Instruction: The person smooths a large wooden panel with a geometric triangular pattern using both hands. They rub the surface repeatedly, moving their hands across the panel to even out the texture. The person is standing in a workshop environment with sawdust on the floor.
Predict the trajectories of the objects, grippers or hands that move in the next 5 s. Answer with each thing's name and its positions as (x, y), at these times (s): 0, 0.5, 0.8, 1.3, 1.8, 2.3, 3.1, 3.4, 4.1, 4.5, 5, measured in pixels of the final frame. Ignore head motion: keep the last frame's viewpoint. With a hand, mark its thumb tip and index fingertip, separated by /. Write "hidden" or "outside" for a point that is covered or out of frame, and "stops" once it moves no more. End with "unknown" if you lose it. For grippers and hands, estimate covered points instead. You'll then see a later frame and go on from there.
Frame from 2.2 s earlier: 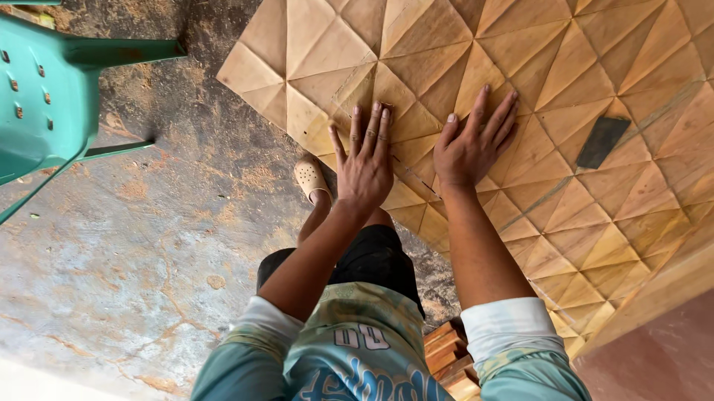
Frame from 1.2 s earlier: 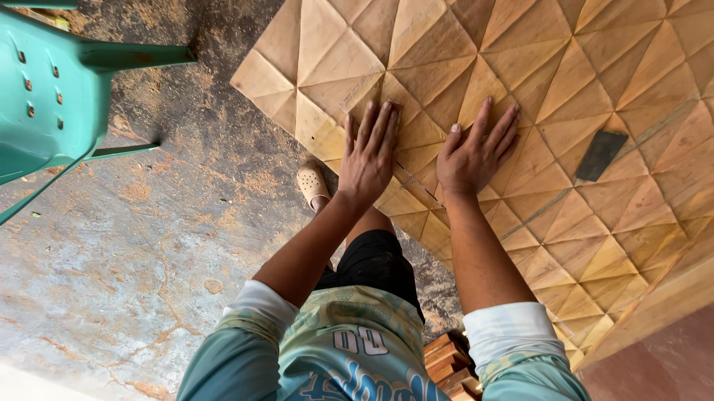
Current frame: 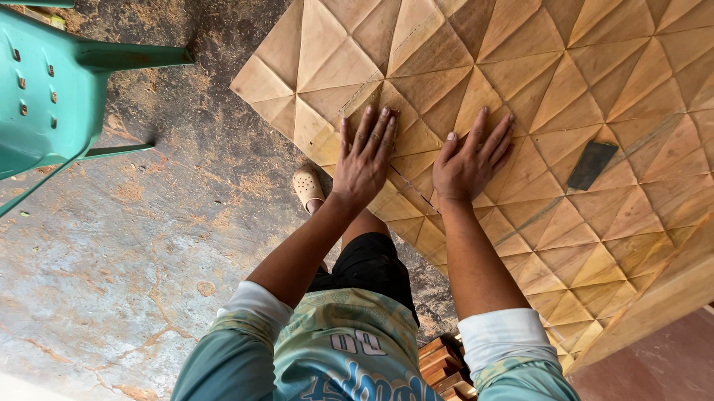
small reddish-brown sandpaper piece: (388, 120) (388, 104) (389, 97) (382, 125) (387, 96) (388, 97) (388, 99) hidden hidden hidden hidden

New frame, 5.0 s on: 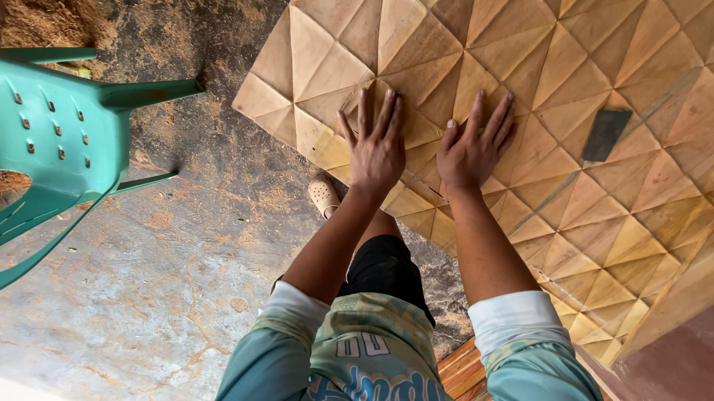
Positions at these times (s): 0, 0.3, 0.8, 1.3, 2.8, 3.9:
left hand: (394, 144)/(394, 110) (393, 146)/(392, 111) (384, 146)/(392, 111) (387, 139)/(391, 106) (383, 150)/(383, 114) (382, 152)/(388, 119)

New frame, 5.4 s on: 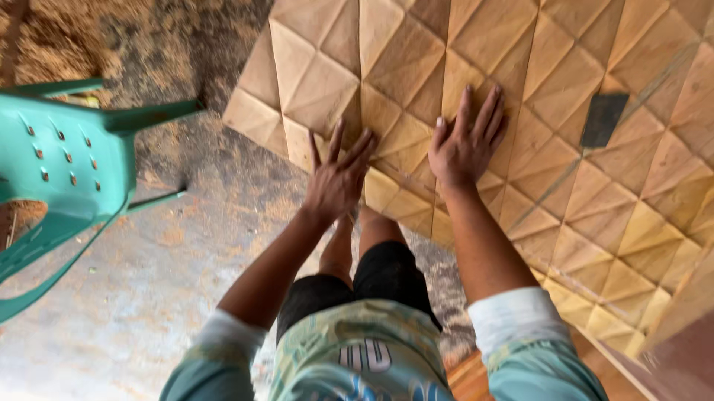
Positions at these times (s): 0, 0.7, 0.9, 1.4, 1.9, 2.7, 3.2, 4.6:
left hand: (365, 158)/(378, 124) (376, 150)/(388, 118) (376, 154)/(390, 120) (377, 153)/(390, 123) (379, 145)/(387, 109) (369, 152)/(388, 122) (374, 148)/(385, 115) (394, 174)/(375, 146)
right hand: (441, 114)/(469, 85) (441, 114)/(469, 82) (443, 115)/(469, 83) (441, 111)/(468, 80) (443, 110)/(470, 78) (442, 115)/(469, 85) (442, 114)/(469, 83) (422, 119)/(422, 109)

